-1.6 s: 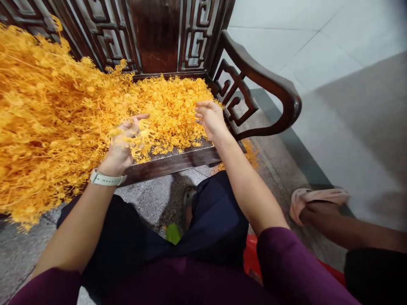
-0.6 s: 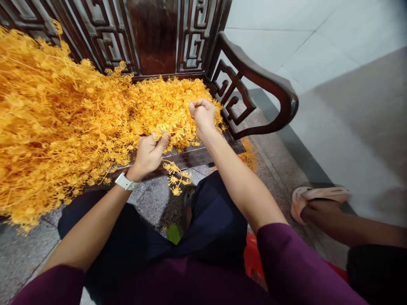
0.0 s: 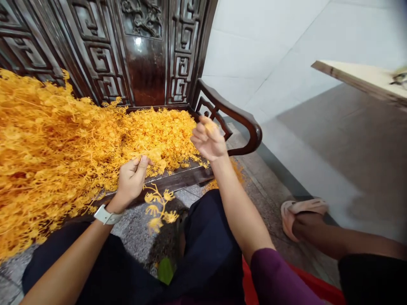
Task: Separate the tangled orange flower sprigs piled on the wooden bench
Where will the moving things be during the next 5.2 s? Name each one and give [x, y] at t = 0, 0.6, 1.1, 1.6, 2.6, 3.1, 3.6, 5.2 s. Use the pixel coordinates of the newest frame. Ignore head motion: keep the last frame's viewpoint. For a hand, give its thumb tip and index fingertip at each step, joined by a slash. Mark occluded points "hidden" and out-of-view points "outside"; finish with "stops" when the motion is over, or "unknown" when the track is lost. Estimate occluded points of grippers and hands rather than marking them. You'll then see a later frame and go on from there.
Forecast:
orange plastic flower sprig: [159, 199] [150, 204] [163, 199] [163, 201] [142, 185] [148, 179] [138, 182] [144, 172]
left hand: [147, 157]/[149, 171] [155, 159]/[149, 175] [162, 163]/[149, 179] [161, 184]/[153, 198] [133, 150]/[131, 165] [137, 148]/[131, 162] [125, 142]/[131, 155] [139, 144]/[136, 155]
right hand: [199, 125]/[202, 130] [154, 152]/[155, 149] [169, 136]/[172, 138] [162, 108]/[168, 116] [150, 142]/[152, 138] [157, 153]/[155, 158] [225, 136]/[223, 129] [154, 151]/[148, 157]

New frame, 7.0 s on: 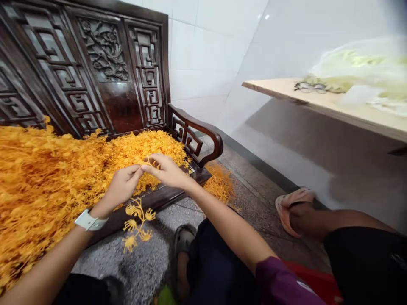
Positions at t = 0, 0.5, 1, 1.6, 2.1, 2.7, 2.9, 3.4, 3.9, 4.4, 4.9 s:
orange plastic flower sprig: [139, 216] [109, 227] [119, 223] [132, 222] [126, 248] [122, 240] [117, 235] [118, 233] [124, 229] [109, 224] [133, 213]
left hand: [144, 169]/[136, 182] [124, 175]/[122, 184] [136, 179]/[134, 185] [142, 177]/[141, 184] [141, 201]/[141, 208] [131, 190]/[132, 191] [128, 188]/[131, 185] [128, 188]/[132, 191] [126, 184]/[127, 200] [121, 180]/[127, 196] [128, 197]/[126, 196]
right hand: [140, 166]/[144, 165] [124, 180]/[131, 173] [129, 172]/[134, 172] [137, 167]/[144, 170] [168, 196]/[164, 189] [139, 171]/[137, 175] [130, 186]/[134, 189] [133, 182]/[137, 187] [126, 205]/[128, 197] [128, 195]/[127, 195] [128, 189]/[129, 191]

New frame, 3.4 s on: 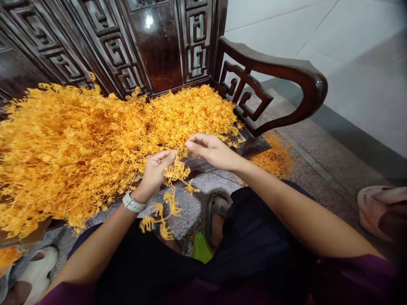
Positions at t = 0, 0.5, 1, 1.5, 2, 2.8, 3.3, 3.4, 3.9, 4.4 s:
orange plastic flower sprig: [170, 195] [176, 193] [162, 185] [184, 179] [180, 184] [148, 176] [162, 160] [166, 163] [177, 181] [173, 193]
left hand: [178, 154]/[179, 156] [174, 148]/[175, 165] [168, 144]/[175, 160] [178, 163]/[174, 160] [179, 165]/[177, 166] [160, 162]/[158, 163] [165, 159]/[163, 153] [168, 160]/[166, 153] [173, 153]/[174, 155] [174, 162]/[168, 176]
right hand: [184, 147]/[188, 153] [176, 170]/[177, 162] [178, 161]/[177, 161] [178, 154]/[178, 156] [177, 156]/[183, 159] [290, 234]/[263, 220] [193, 126]/[195, 127] [189, 130]/[191, 129] [174, 146]/[178, 142] [191, 120]/[194, 124]

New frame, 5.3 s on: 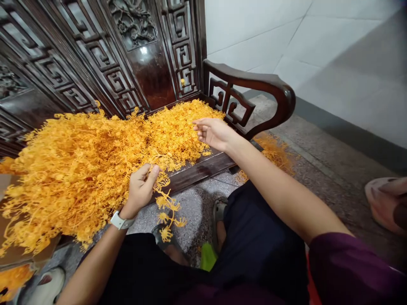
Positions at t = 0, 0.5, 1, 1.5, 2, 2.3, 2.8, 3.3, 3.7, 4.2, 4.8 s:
orange plastic flower sprig: [165, 202] [171, 202] [179, 202] [184, 192] [178, 182] [178, 188] [178, 208] [161, 186] [165, 182] [170, 166] [154, 161]
left hand: [157, 168]/[159, 175] [162, 167]/[164, 162] [176, 180]/[178, 184] [171, 175]/[172, 181] [164, 166]/[164, 173] [167, 175]/[164, 184] [163, 188]/[166, 193] [147, 160]/[149, 168] [150, 157]/[152, 163] [149, 151]/[151, 154] [131, 148]/[136, 156]
right hand: [194, 120]/[194, 121] [173, 167]/[174, 164] [178, 153]/[182, 153] [172, 147]/[183, 156] [169, 153]/[179, 159] [180, 137]/[197, 147] [214, 103]/[226, 115] [210, 209]/[215, 194] [181, 119]/[178, 126] [161, 153]/[165, 161] [167, 149]/[171, 154]

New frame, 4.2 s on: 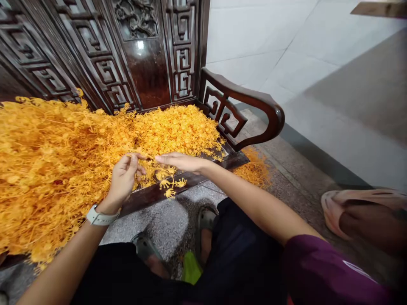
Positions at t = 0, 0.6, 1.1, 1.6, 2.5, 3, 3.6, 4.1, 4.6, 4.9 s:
orange plastic flower sprig: [162, 175] [145, 169] [136, 176] [137, 186] [149, 195] [159, 196] [130, 194] [141, 189] [146, 200] [143, 201]
left hand: [139, 157]/[141, 160] [118, 152]/[123, 161] [102, 151]/[111, 160] [111, 157]/[120, 164] [141, 174]/[140, 184] [149, 182]/[149, 188] [137, 165]/[137, 173] [140, 164]/[142, 172] [146, 177]/[149, 183] [148, 182]/[151, 185]
right hand: [154, 161]/[156, 168] [160, 156]/[164, 162] [159, 179]/[164, 178] [158, 193]/[160, 189] [158, 177]/[168, 177] [182, 158]/[188, 159] [203, 123]/[195, 127] [162, 155]/[162, 153] [173, 149]/[177, 154] [167, 140]/[172, 148]

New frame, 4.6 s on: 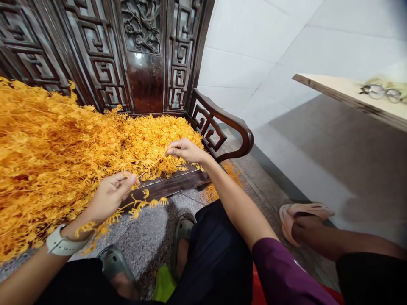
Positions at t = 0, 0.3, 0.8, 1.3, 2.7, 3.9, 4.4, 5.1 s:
orange plastic flower sprig: [132, 199] [129, 199] [134, 204] [136, 204] [168, 227] [150, 198] [158, 207] [127, 205]
left hand: [136, 176]/[137, 183] [137, 181]/[139, 185] [131, 201]/[134, 200] [139, 180]/[140, 185] [164, 223]/[161, 228] [138, 197]/[148, 193] [143, 205]/[152, 202] [131, 172]/[133, 178]
right hand: [165, 152]/[168, 158] [162, 143]/[164, 151] [193, 136]/[186, 136] [180, 105]/[169, 114] [179, 173]/[179, 173] [160, 163]/[167, 167] [184, 159]/[186, 162] [171, 143]/[173, 143]

